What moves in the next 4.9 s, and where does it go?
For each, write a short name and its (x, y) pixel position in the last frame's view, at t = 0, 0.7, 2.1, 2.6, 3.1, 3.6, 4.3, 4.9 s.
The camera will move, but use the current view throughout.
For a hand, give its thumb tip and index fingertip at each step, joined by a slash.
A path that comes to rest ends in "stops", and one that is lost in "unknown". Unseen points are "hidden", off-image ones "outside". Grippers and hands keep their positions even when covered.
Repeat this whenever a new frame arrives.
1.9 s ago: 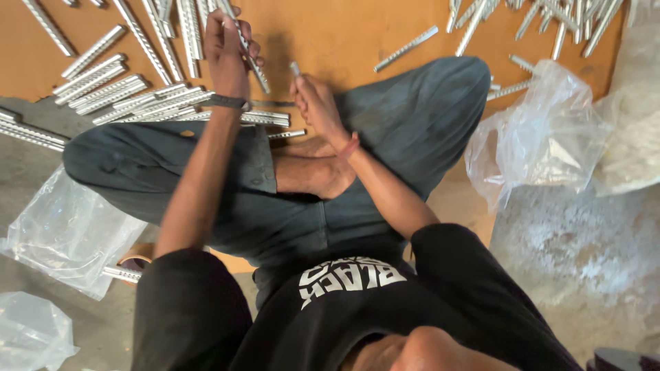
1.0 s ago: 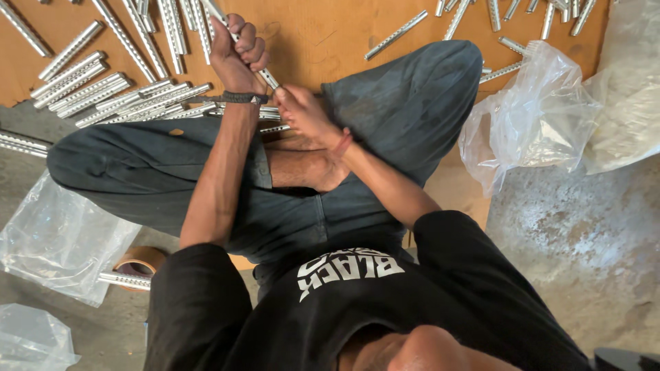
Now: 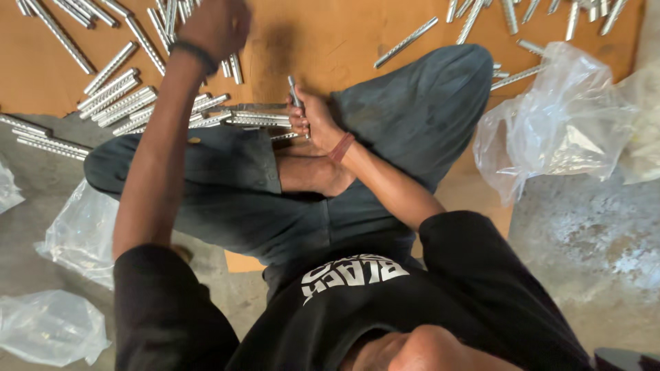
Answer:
short metal hand tool: (297, 101) (293, 87) (305, 94) (296, 91) (314, 60) (315, 72) (300, 97) (353, 61)
perforated silver metal tube: hidden hidden (231, 46) (245, 37) (263, 54) (258, 55) (253, 44) hidden
left hand: (248, 45)/(249, 46) (211, 31)/(224, 28) outside/(275, 8) (245, 30)/(245, 31) (279, 37)/(273, 59) (278, 45)/(275, 58) (283, 58)/(262, 65) outside
right hand: (299, 87)/(292, 102) (292, 86)/(293, 99) (306, 78)/(301, 95) (296, 81)/(293, 98) (309, 61)/(311, 57) (306, 73)/(310, 64) (303, 87)/(302, 109) (359, 55)/(343, 65)

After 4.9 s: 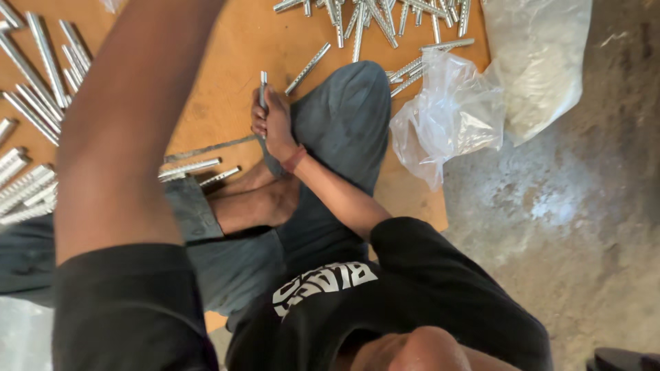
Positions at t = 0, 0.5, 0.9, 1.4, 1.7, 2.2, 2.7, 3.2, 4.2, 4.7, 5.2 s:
short metal hand tool: (263, 96) (237, 107) (213, 119) (220, 103) (223, 114) (227, 115) (216, 110) (216, 114) (214, 138) (222, 129) (221, 112)
perforated silver metal tube: hidden (136, 109) (151, 92) (172, 106) (157, 103) (171, 100) (146, 92) (160, 98) hidden hidden hidden
right hand: (267, 89)/(255, 101) (235, 95)/(231, 110) (209, 120)/(211, 126) (216, 106)/(216, 95) (215, 118)/(215, 104) (211, 118)/(208, 117) (214, 115)/(210, 107) (211, 120)/(211, 105) (216, 125)/(218, 144) (221, 114)/(217, 134) (219, 113)/(218, 126)

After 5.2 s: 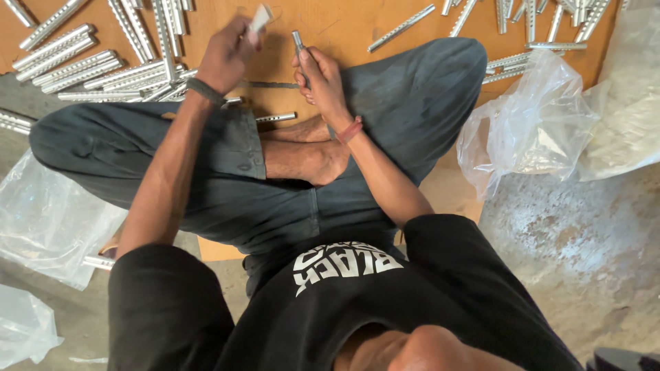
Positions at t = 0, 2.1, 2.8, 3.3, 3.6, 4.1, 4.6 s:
short metal hand tool: (302, 54) (283, 84) (290, 65) (285, 81) (285, 77) (284, 70) (307, 34)
perforated silver metal tube: hidden hidden (265, 12) (232, 1) hidden hidden hidden
perforated silver metal tube: hidden hidden (211, 7) (211, 7) (211, 7) outside (252, 7)
right hand: (301, 54)/(294, 68) (282, 65)/(276, 88) (287, 57)/(287, 72) (289, 65)/(286, 89) (288, 70)/(291, 85) (286, 55)/(280, 74) (298, 31)/(302, 30)

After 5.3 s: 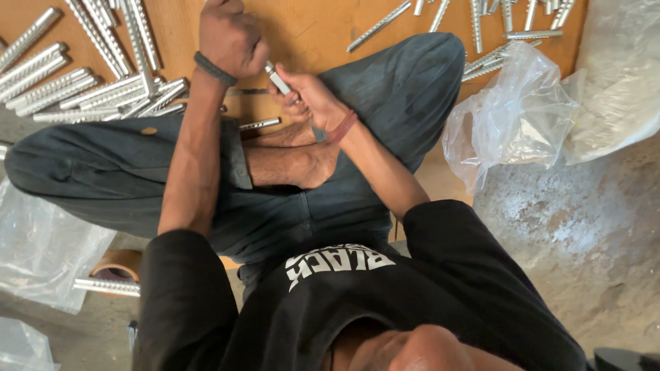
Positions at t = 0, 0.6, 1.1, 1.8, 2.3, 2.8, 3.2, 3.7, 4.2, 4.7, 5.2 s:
short metal hand tool: (283, 87) (267, 73) (266, 65) (278, 34) (281, 61) (311, 48) (273, 67) (267, 82) (275, 76) (281, 72) (267, 59)
perforated silver metal tube: (239, 36) outside hidden hidden hidden hidden hidden hidden hidden hidden hidden
perforated silver metal tube: hidden hidden hidden (245, 24) (218, 30) (212, 25) (207, 21) (222, 22) hidden hidden hidden
perforated silver metal tube: (138, 49) (138, 49) (138, 49) (138, 49) (138, 49) (138, 49) (138, 49) (138, 49) (138, 49) (144, 41) (205, 20)
left hand: (259, 42)/(244, 46) outside outside (248, 18)/(256, 27) (253, 37)/(254, 33) outside (174, 2)/(203, 13) outside/(207, 11) outside (136, 12)/(117, 7) (212, 15)/(204, 19)
right hand: (280, 66)/(278, 92) (269, 69)/(271, 89) (267, 64)/(269, 85) (277, 43)/(278, 43) (273, 66)/(280, 63) (292, 50)/(298, 47) (268, 72)/(276, 76) (265, 64)/(261, 88) (280, 63)/(283, 77) (280, 53)/(271, 70) (269, 58)/(263, 70)

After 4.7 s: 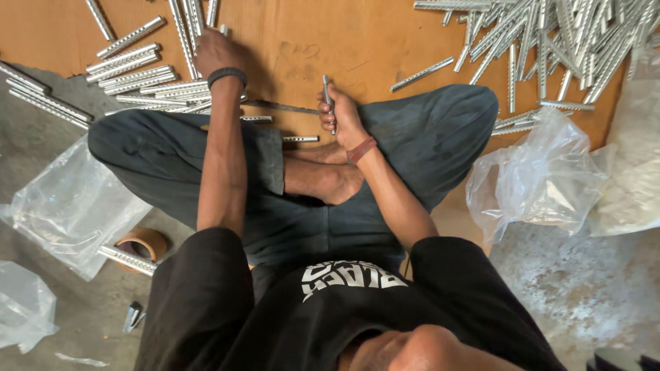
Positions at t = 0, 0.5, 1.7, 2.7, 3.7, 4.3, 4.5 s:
short metal hand tool: (329, 101) (320, 88) (337, 76) (331, 106) (334, 100) (321, 94) (323, 94)
perforated silver metal tube: (223, 57) (280, 47) (306, 46) (293, 59) hidden hidden hidden
left hand: (221, 34)/(209, 28) (282, 46)/(274, 48) (303, 28)/(310, 53) (316, 68)/(303, 77) outside (276, 32)/(285, 35) (278, 32)/(286, 35)
right hand: (331, 85)/(321, 98) (322, 87)/(314, 97) (336, 77)/(332, 74) (326, 94)/(322, 109) (336, 84)/(327, 99) (315, 95)/(315, 103) (315, 93)/(318, 98)

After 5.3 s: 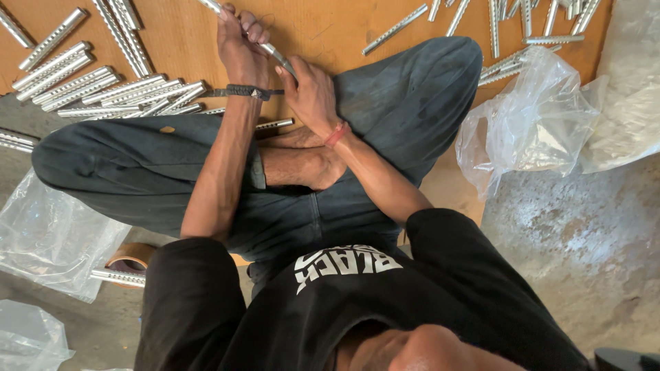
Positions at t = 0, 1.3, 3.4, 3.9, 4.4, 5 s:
short metal hand tool: (287, 66) (292, 85) (286, 99) (267, 86) (269, 76) (283, 101)
perforated silver metal tube: hidden hidden (152, 25) (182, 25) (232, 35) (206, 21)
left hand: (222, 11)/(233, 12) outside unknown
right hand: (281, 69)/(290, 70) (291, 61)/(286, 83) (280, 78)/(280, 99) (262, 82)/(268, 100) (266, 80)/(274, 90) (282, 80)/(278, 102)

